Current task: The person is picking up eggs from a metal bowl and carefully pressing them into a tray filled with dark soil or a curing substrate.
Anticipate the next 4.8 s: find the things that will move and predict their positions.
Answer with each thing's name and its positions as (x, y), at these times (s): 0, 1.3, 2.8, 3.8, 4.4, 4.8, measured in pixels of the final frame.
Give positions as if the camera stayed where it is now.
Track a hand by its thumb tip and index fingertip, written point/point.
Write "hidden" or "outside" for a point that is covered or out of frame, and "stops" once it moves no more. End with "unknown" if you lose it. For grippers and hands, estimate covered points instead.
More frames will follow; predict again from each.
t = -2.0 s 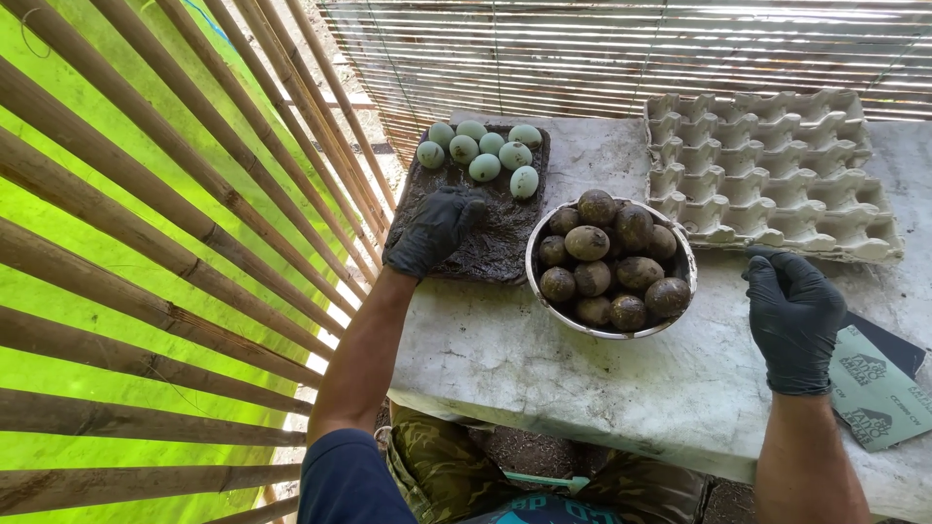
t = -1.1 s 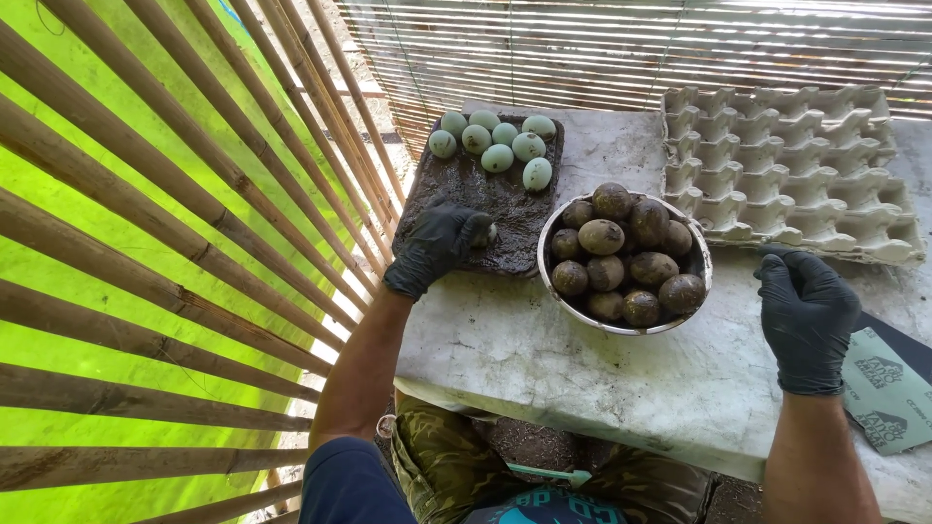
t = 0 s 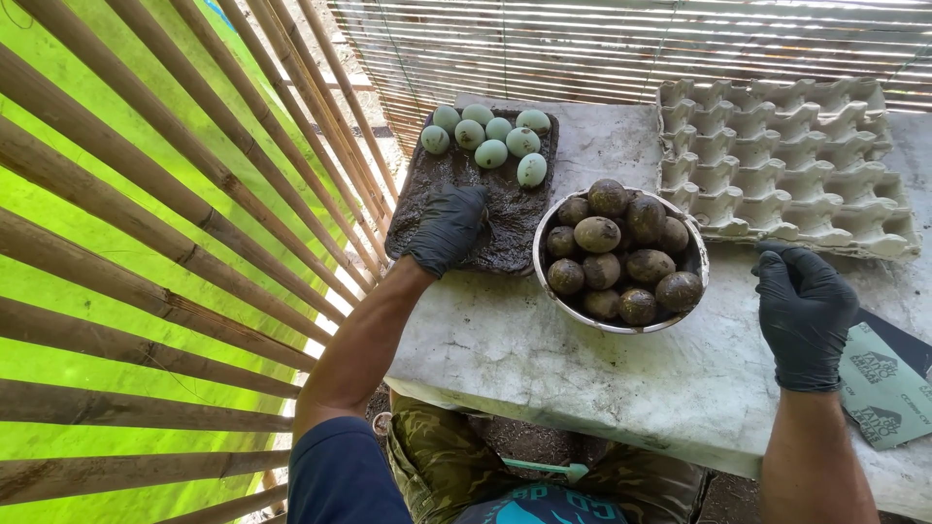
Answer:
mud-coated duck egg: hidden (493, 189) (500, 198) (505, 210) (486, 217) (472, 223)
left hand: (483, 221)/(483, 210) (490, 179)/(476, 183) (504, 188)/(486, 187) (510, 213)/(511, 205) (491, 231)/(493, 225) (478, 231)/(461, 233)

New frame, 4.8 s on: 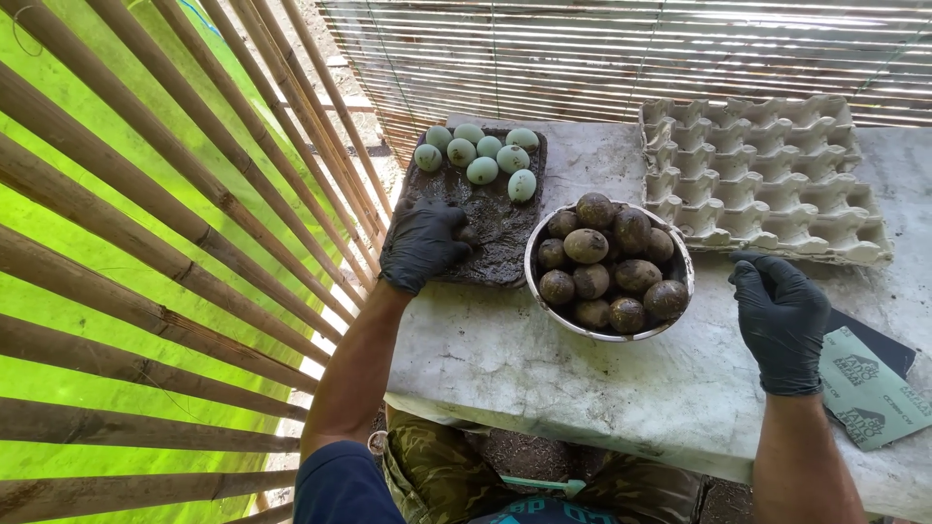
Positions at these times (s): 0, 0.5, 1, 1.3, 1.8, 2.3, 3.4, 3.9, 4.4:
mud-coated duck egg: (465, 234) (466, 228) (472, 231) (474, 229) (458, 208) (443, 188) hidden hidden (478, 226)
left hand: (470, 242)/(454, 245) (459, 217)/(452, 227) (466, 231)/(468, 209) (479, 227)/(479, 212) (501, 234)/(477, 209) (440, 161)/(429, 172) (483, 226)/(472, 225) (484, 230)/(476, 225) (482, 235)/(478, 224)
right hand: (743, 263)/(738, 252) (733, 267)/(734, 253) (732, 269)/(733, 255) (723, 272)/(722, 261) (728, 269)/(729, 258) (732, 269)/(730, 256) stops

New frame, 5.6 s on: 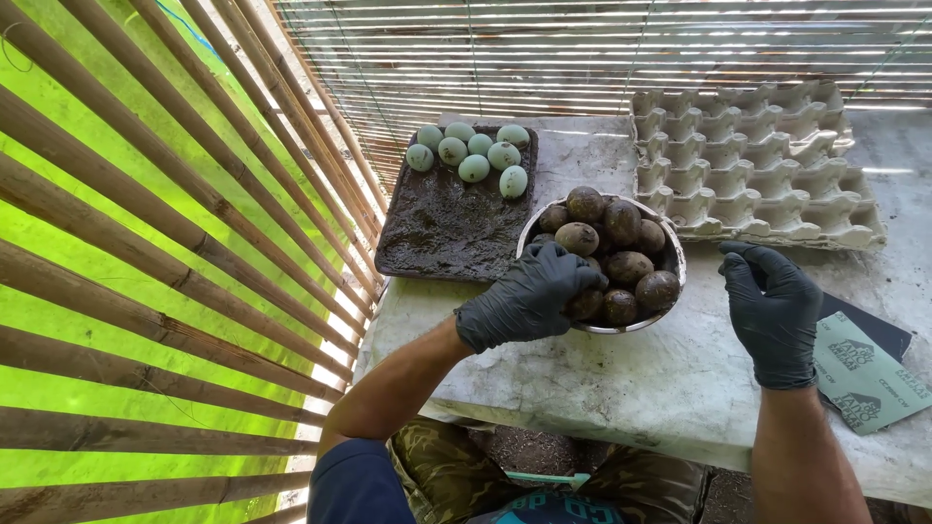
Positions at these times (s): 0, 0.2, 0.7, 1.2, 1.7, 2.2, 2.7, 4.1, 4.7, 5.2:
pale green duck egg: (473, 169) (473, 169) (473, 169) (473, 169) (476, 179) (470, 197) (461, 224) (486, 199) (481, 209) (481, 237)
left hand: (576, 313)/(598, 281) (568, 295)/(621, 280) (587, 309)/(600, 276) (466, 186)/(476, 145) (465, 186)/(489, 153) (462, 204)/(483, 174) (455, 223)/(464, 206) (482, 192)/(501, 175) (481, 210)/(482, 199) (490, 226)/(486, 204)

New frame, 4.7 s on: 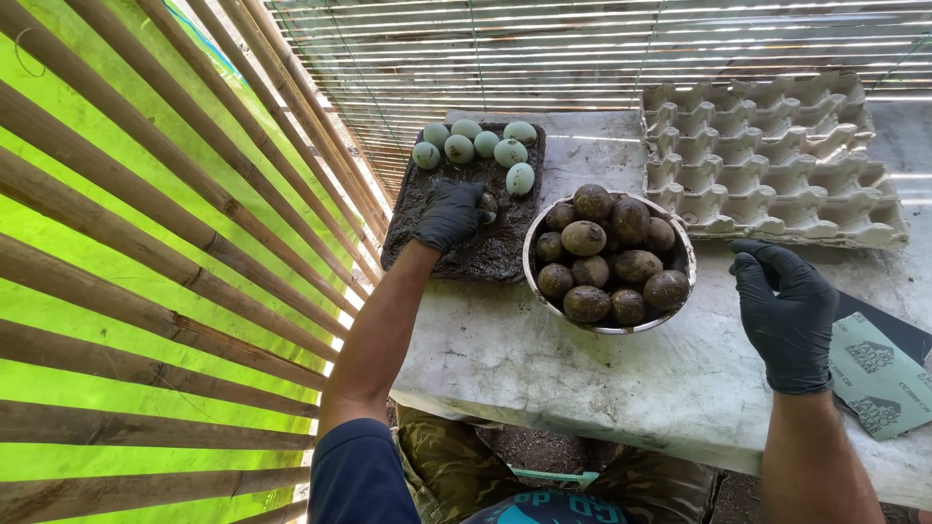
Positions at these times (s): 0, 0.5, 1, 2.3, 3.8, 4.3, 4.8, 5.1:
pale green duck egg: (485, 208) (483, 237) (483, 229) (452, 223) (448, 215) (442, 226) (435, 238) (428, 244)
left hand: (485, 208)/(486, 198) (493, 225)/(489, 203) (493, 246)/(477, 226) (467, 216)/(452, 152) (448, 175)/(452, 175) (493, 231)/(472, 221) (452, 233)/(445, 228) (418, 248)/(418, 216)

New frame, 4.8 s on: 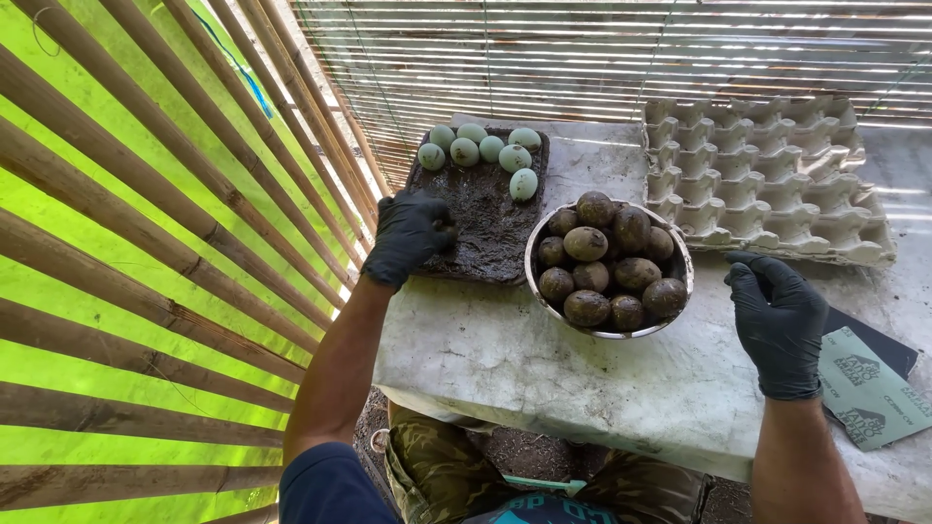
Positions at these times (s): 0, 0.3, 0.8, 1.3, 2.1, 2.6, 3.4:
pale green duck egg: (443, 233) (435, 239) (461, 220) (458, 222) (479, 195) (483, 189) hidden
left hand: (457, 231)/(450, 225) (421, 245)/(423, 213) (464, 202)/(453, 180) (440, 243)/(447, 182) (470, 179)/(463, 141) (503, 187)/(477, 141) (484, 182)/(433, 128)

